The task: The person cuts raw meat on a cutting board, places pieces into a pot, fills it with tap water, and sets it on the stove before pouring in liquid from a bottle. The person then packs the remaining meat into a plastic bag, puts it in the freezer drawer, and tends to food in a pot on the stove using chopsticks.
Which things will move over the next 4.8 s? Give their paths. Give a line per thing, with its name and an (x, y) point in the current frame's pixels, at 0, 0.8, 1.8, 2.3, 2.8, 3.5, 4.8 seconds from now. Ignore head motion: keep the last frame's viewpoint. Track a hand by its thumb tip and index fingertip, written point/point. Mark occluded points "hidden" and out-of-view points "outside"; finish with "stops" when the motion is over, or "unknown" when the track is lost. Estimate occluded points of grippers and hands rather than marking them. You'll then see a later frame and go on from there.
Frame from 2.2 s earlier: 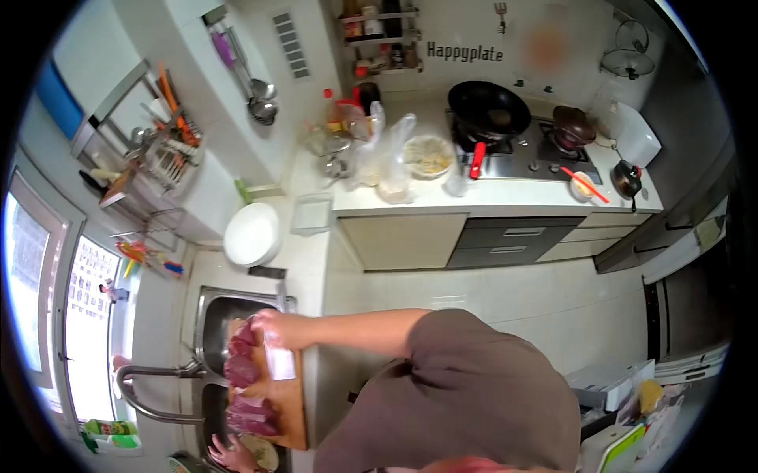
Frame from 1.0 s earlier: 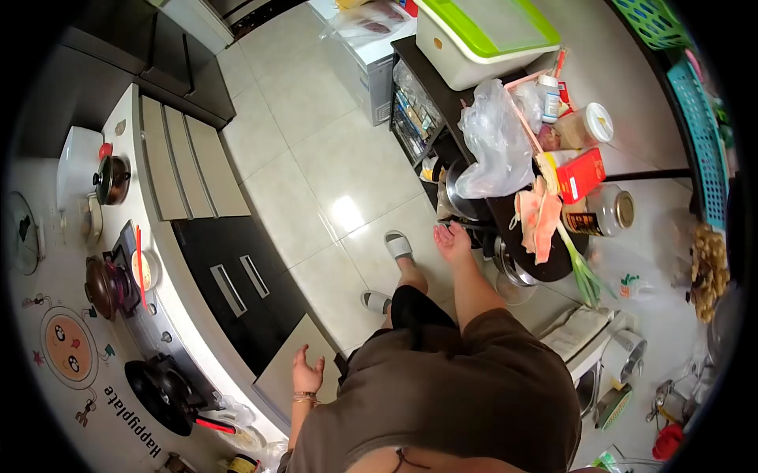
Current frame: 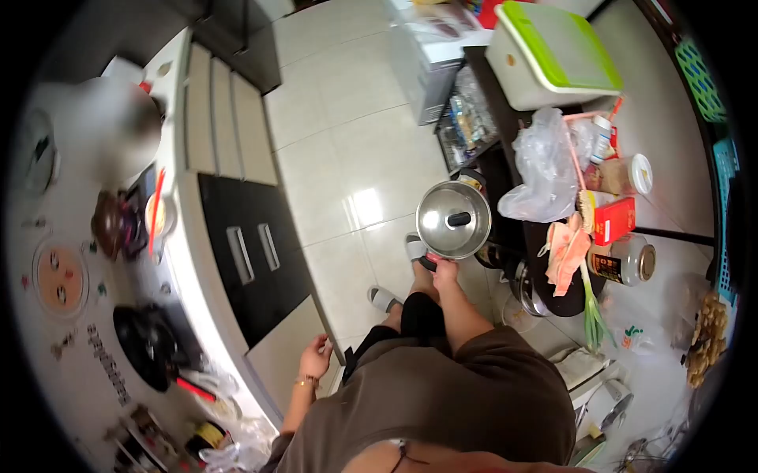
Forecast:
steel pot with black handles: (454, 220) (324, 405) outside outside outside (558, 471) (551, 461)
glass pot lid with black knob: (454, 219) (322, 413) outside outside stops
narrow slab of raw meat: outside outside outside outside outside outside (550, 460)
left hand: (331, 346)/(326, 337) (326, 440)/(335, 441) outside outside (569, 472)/outside (578, 465)/(575, 463) (569, 454)/(567, 453)
right hand: (434, 256)/(435, 250) (298, 367)/(296, 366) outside outside outside outside outside

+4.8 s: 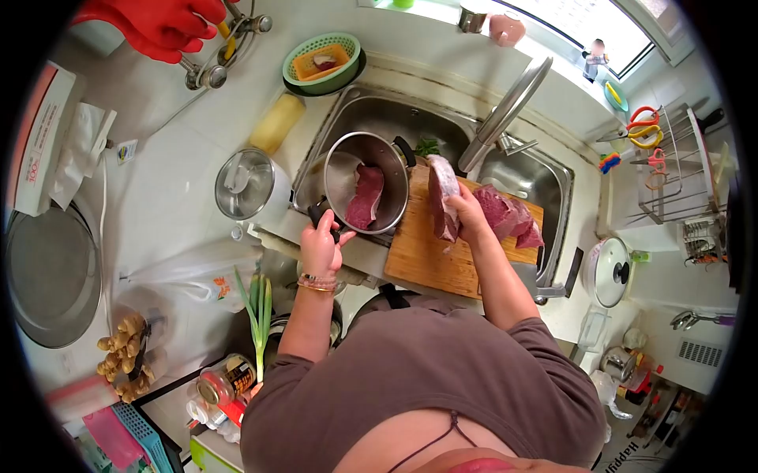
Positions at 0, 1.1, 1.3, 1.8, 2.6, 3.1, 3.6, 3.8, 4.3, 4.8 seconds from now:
steel pot with black handles: (366, 182) (381, 195) (382, 198) (377, 200) (335, 230) (330, 240) (323, 242) stops
steel cleaver: (525, 280) (525, 280) (525, 280) (525, 280) (525, 280) (525, 280) (525, 280) (525, 280) (539, 277) (538, 222)
narrow slab of raw meat: (366, 196) (405, 208) (403, 212) (399, 213) (362, 235) (359, 240) (349, 244) stops
large fat-edged slab of raw meat: (443, 199) (375, 204) (374, 205) (370, 208) (335, 236) (337, 244) (328, 245) stops
thick chunk of raw meat: (494, 212) (488, 208) (488, 206) (462, 213) (453, 196) (465, 223) (444, 234) (454, 235) (458, 234) (452, 237)
left hand: (328, 211)/(331, 218) (335, 238)/(332, 246) (334, 241)/(332, 249) (336, 243)/(334, 253) (299, 279)/(297, 290) (302, 288)/(302, 294) (284, 286)/(289, 291) (285, 286)/(290, 284) (456, 256)/(461, 242) (458, 259)/(467, 249)
right hand: (446, 199)/(444, 180) (487, 216)/(508, 196) (483, 215)/(496, 190) (487, 218)/(495, 201) (457, 211)/(454, 181) (477, 239)/(466, 199) (454, 260)/(463, 229) (518, 275)/(519, 254) (538, 298)/(535, 285) (519, 266)/(517, 252)

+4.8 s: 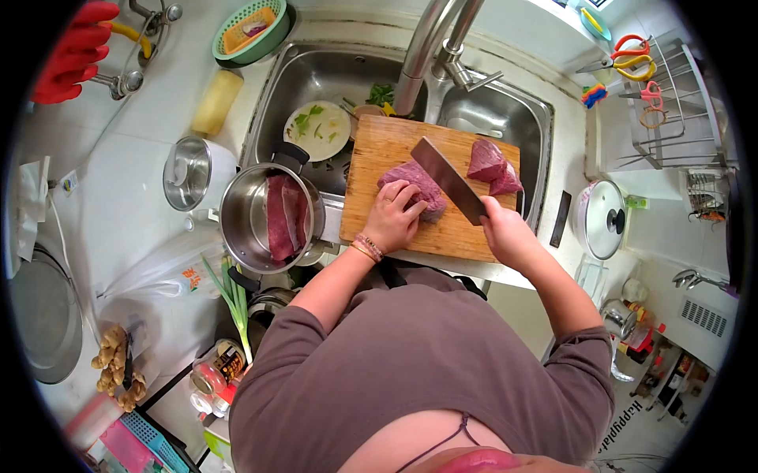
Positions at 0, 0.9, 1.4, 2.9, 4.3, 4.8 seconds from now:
steel cleaver: (450, 181) (414, 174) (414, 176) (496, 238) (466, 210) (467, 210)
thick chunk of raw meat: (412, 189) (409, 192) (408, 195) (396, 221) (371, 219) (256, 215)
cut piece of raw meat with membrane: hidden (424, 178) (424, 178) (424, 178) (384, 179) (260, 199)
left hand: (416, 216)/(425, 204) (420, 211)/(423, 202) (419, 211)/(422, 202) (396, 220)/(399, 216) (368, 215)/(366, 169) (251, 213)/(240, 204)
right hand: (487, 221)/(483, 204) (462, 205)/(465, 205) (461, 208)/(463, 206) (523, 264)/(518, 257) (493, 251)/(489, 235) (492, 251)/(488, 236)

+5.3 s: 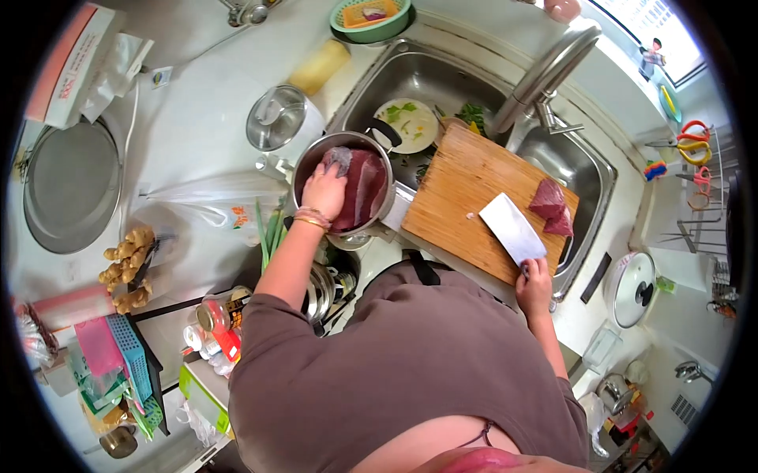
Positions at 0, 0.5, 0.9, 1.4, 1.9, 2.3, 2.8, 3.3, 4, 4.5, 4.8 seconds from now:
steel pot with black handles: (342, 183) (343, 186) (344, 184) (394, 150) (487, 123) (493, 119) (457, 107) (483, 119) (461, 117) (440, 119) (435, 122)
narrow slab of raw meat: (373, 189) (373, 191) (374, 191) (420, 166) (444, 153) (463, 142) (487, 128) (504, 143) (484, 138) (470, 137) (464, 139)
large fat-edged slab of raw meat: (356, 192) (353, 193) (355, 192) (397, 166) (468, 149) (485, 134) (461, 128) (476, 137) (454, 136) (442, 134) (437, 137)
thick chunk of raw meat: (322, 181) (321, 184) (319, 181) (360, 145) (450, 112) (459, 102) (426, 102) (448, 110) (424, 112) (408, 113) (402, 116)
cut piece of raw meat with membrane: (339, 162) (336, 175) (336, 175) (379, 141) (431, 123) (475, 110) hidden hidden hidden hidden hidden
curved steel faucet spout: (560, 59) (560, 59) (560, 59) (554, 57) (541, 26) stops
left hand: (339, 188)/(342, 179) (299, 225)/(307, 220) (309, 228)/(312, 212) (345, 198)/(348, 185) (434, 150)/(436, 137) (437, 144)/(438, 134) (406, 143)/(408, 127) (428, 141)/(436, 131) (403, 143)/(411, 131) (389, 152)/(393, 141) (387, 158)/(387, 147)
right hand: (527, 274)/(527, 264) (497, 234)/(495, 225) (472, 156)/(474, 149) (504, 133)/(511, 95) (475, 133)/(456, 111) (493, 156)/(498, 149) (561, 126)/(564, 121) (542, 93)/(538, 108) (523, 87)/(520, 107) (501, 92)/(496, 94) (497, 102)/(501, 96)

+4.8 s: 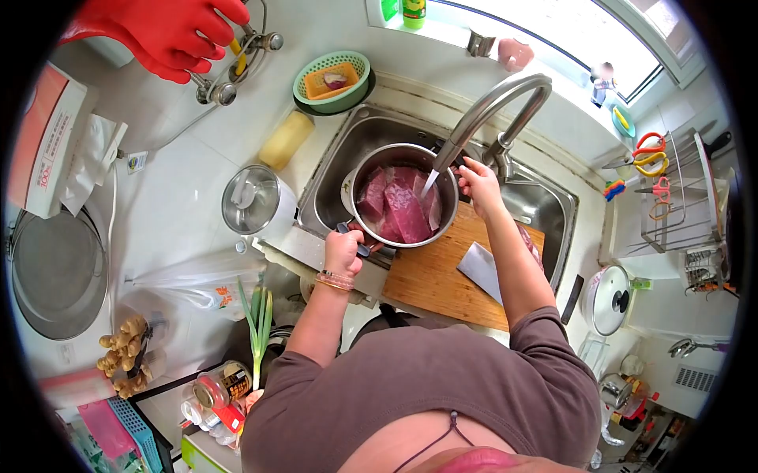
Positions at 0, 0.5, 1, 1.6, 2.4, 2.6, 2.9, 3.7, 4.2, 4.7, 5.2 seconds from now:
steel pot with black handles: (404, 195) (408, 197) (422, 192) (439, 197) (431, 186) (426, 182) (427, 182) (398, 178) (394, 186) (404, 183) (426, 193)
narrow slab of raw meat: (432, 207) (437, 210) (451, 203) (469, 208) (458, 195) (453, 195) (456, 193) (423, 183) (417, 189) (429, 187) (454, 203)
large fat-edged slab of raw meat: (406, 207) (409, 210) (423, 206) (440, 209) (436, 198) (426, 196) (431, 195) (404, 191) (398, 199) (408, 197) (431, 209)
thick chunk of raw meat: (373, 194) (378, 194) (392, 187) (412, 195) (405, 177) (395, 182) (400, 179) (371, 186) (366, 192) (375, 189) (399, 197)
left hand: (364, 237)/(362, 226) (366, 239)/(365, 229) (374, 233)/(378, 220) (386, 232)/(396, 219) (380, 222)/(387, 208) (379, 219)/(382, 207) (382, 221)/(384, 208) (363, 223)/(364, 209) (360, 231)/(363, 219) (369, 226)/(370, 215) (381, 233)/(387, 220)
right hand: (461, 167)/(462, 158) (467, 176)/(469, 164) (486, 174)/(489, 158) (503, 172)/(506, 155) (490, 173)/(496, 159) (483, 165)/(488, 151) (487, 164)/(490, 149) (527, 199)/(526, 199) (533, 181)/(532, 182) (535, 190)/(536, 186) (472, 145)/(470, 151)

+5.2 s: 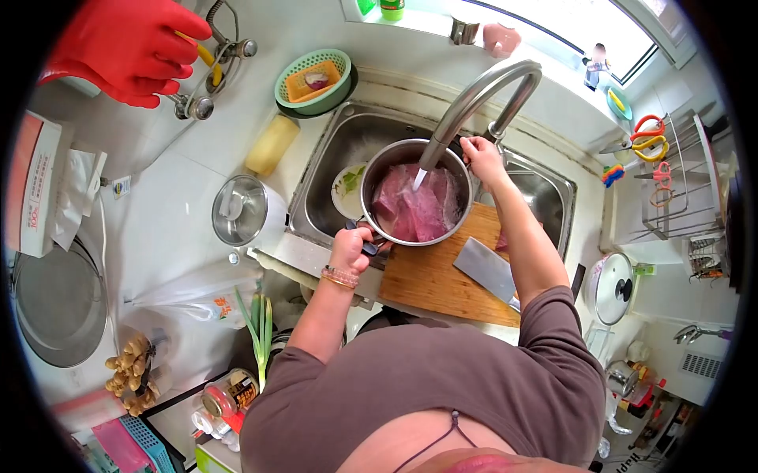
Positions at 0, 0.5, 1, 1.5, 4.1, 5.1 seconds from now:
steel pot with black handles: (416, 192) (426, 188) (416, 183) (413, 188) (316, 262) (560, 447)
large fat-edged slab of raw meat: (422, 208) (431, 204) (405, 200) (412, 203) (315, 265) (558, 448)
left hand: (371, 236)/(378, 222) (376, 225)/(381, 214) (373, 229)/(371, 219) (372, 232)/(370, 223) (287, 298)/(298, 287) (528, 462)/(543, 450)
right hand: (460, 139)/(459, 145) (478, 140)/(478, 148) (427, 188)/(428, 186) (424, 186)/(425, 178) (503, 417)/(505, 412) outside

